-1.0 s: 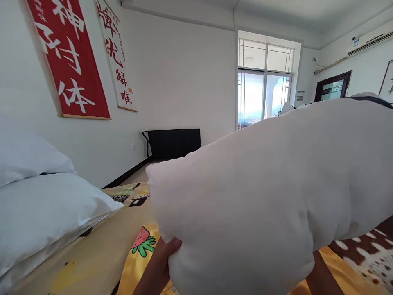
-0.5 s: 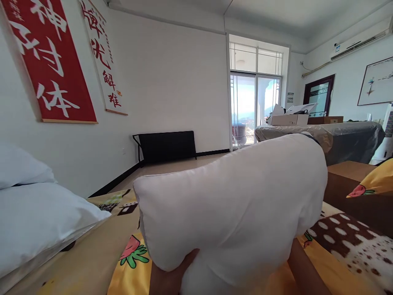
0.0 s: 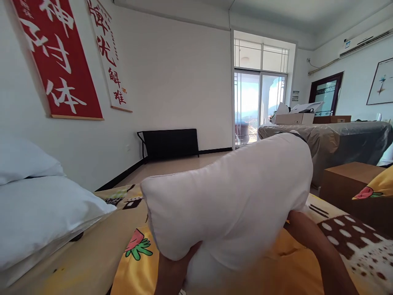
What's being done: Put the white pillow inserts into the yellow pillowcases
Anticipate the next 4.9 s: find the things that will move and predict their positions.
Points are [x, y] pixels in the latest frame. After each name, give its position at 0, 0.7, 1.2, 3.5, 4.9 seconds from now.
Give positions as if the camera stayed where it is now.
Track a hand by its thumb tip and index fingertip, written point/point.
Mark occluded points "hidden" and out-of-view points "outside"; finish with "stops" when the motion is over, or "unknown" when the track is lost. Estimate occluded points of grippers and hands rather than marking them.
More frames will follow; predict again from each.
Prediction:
white pillow insert: [233, 201] [270, 223] [241, 222] [311, 261] [316, 260]
left hand: [195, 237]/[178, 226] [231, 280]/[242, 252] [189, 237]/[187, 229] unknown
right hand: [281, 210]/[280, 217] [296, 253]/[268, 196] [189, 225]/[202, 228] [246, 246]/[241, 247] [248, 250]/[241, 249]

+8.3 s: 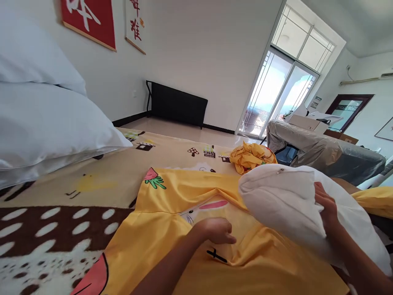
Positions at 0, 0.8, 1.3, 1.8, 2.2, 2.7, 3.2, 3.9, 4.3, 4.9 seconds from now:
white pillow insert: [310, 211] [282, 209] [286, 212] [291, 217] [291, 220] [293, 216] [297, 215] [298, 217] [298, 215] [304, 218]
yellow pillowcase with rabbit print: [212, 250] [212, 250] [192, 243] [186, 247] [180, 251] [184, 256] [195, 247] [200, 254] [203, 253] [216, 253]
left hand: [232, 241]/[228, 243] [227, 244]/[219, 267] [194, 204]/[195, 203] unknown
right hand: [296, 205]/[305, 210] [223, 209]/[231, 200] [224, 215]/[233, 206] [222, 229]/[231, 219] [224, 237]/[229, 226] [223, 230]/[229, 220] [221, 217]/[228, 207] [222, 219]/[228, 207] [222, 213]/[228, 202] [224, 222]/[227, 212]

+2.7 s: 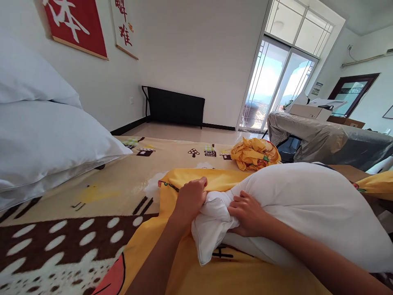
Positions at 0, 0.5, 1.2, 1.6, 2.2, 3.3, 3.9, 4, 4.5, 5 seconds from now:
white pillow insert: [298, 211] [302, 210] [304, 212] [304, 210] [310, 213] [321, 221] [314, 213] [313, 212] [316, 212] [311, 216]
yellow pillowcase with rabbit print: [190, 258] [206, 249] [215, 258] [217, 257] [234, 257] hidden [232, 237] [232, 236] [245, 237] [224, 219]
left hand: [202, 190]/[205, 187] [184, 210]/[189, 203] [198, 200]/[191, 203] [201, 211]/[200, 202] [213, 191]/[212, 180] unknown
right hand: [228, 231]/[233, 220] [224, 217]/[231, 206] [225, 220]/[231, 207] [225, 213]/[231, 201] [227, 222]/[230, 212] [227, 245]/[227, 239] [229, 206]/[228, 200] [228, 207]/[228, 200] [227, 208]/[230, 201] unknown

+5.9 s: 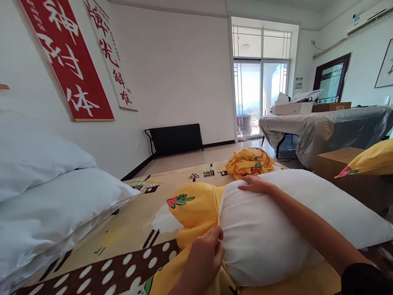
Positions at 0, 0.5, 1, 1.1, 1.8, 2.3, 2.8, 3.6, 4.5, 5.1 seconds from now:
white pillow insert: [292, 221] [297, 227] [313, 223] [308, 225] [281, 191] [262, 202] [257, 202] [254, 204] [254, 197] [254, 197]
yellow pillowcase with rabbit print: [196, 221] [195, 267] [194, 228] [191, 227] [172, 199] [173, 211] [174, 212] [177, 206] [192, 213] [191, 214]
left hand: [217, 245]/[222, 245] [206, 190]/[208, 185] [249, 195]/[253, 186] [236, 192]/[240, 186] [218, 160]/[220, 154] [196, 216]/[201, 210] [189, 213]/[192, 212] [193, 217]/[192, 224] [162, 213]/[162, 234] [171, 206]/[171, 202]
right hand: [238, 186]/[240, 180] [235, 209]/[232, 187] [233, 207]/[231, 209] [248, 215]/[241, 206] [234, 152]/[239, 153] [224, 236]/[216, 212] [212, 229]/[207, 223] [215, 229]/[209, 227] [214, 210]/[222, 215] unknown

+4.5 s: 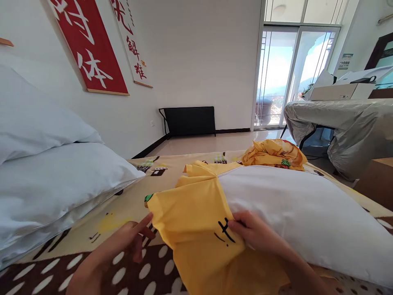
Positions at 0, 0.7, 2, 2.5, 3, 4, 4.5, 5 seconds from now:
white pillow insert: [292, 217] [292, 217] [279, 227] [279, 228] [282, 234] [291, 242] [289, 238] [289, 236]
yellow pillowcase with rabbit print: [196, 225] [196, 214] [210, 214] [201, 213] [201, 223] [203, 226] stops
left hand: [158, 213]/[157, 240] [173, 201]/[174, 195] [176, 214]/[179, 215] [162, 202]/[161, 216] [174, 208]/[177, 206] [171, 206]/[181, 196] [174, 211]/[178, 209] [186, 208]/[190, 200]

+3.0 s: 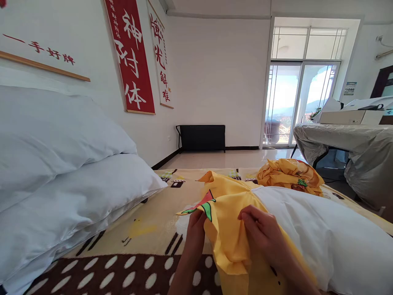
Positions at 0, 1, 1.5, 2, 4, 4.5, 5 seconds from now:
white pillow insert: [313, 236] [323, 240] [321, 238] [319, 239] [319, 243] [321, 240] [311, 247]
yellow pillowcase with rabbit print: [236, 225] [240, 227] [239, 226] [239, 229] [237, 226] [242, 240] [221, 235]
left hand: [211, 212]/[211, 210] [212, 208]/[217, 201] [213, 214]/[216, 212] [223, 211]/[223, 206] [223, 227]/[219, 240] [210, 220]/[206, 212] [183, 210]/[184, 202]
right hand: [243, 218]/[237, 226] [237, 213]/[238, 221] [247, 203]/[248, 215] [237, 207]/[237, 212] [258, 274]/[260, 286] [253, 220]/[263, 230] [257, 257]/[256, 255]

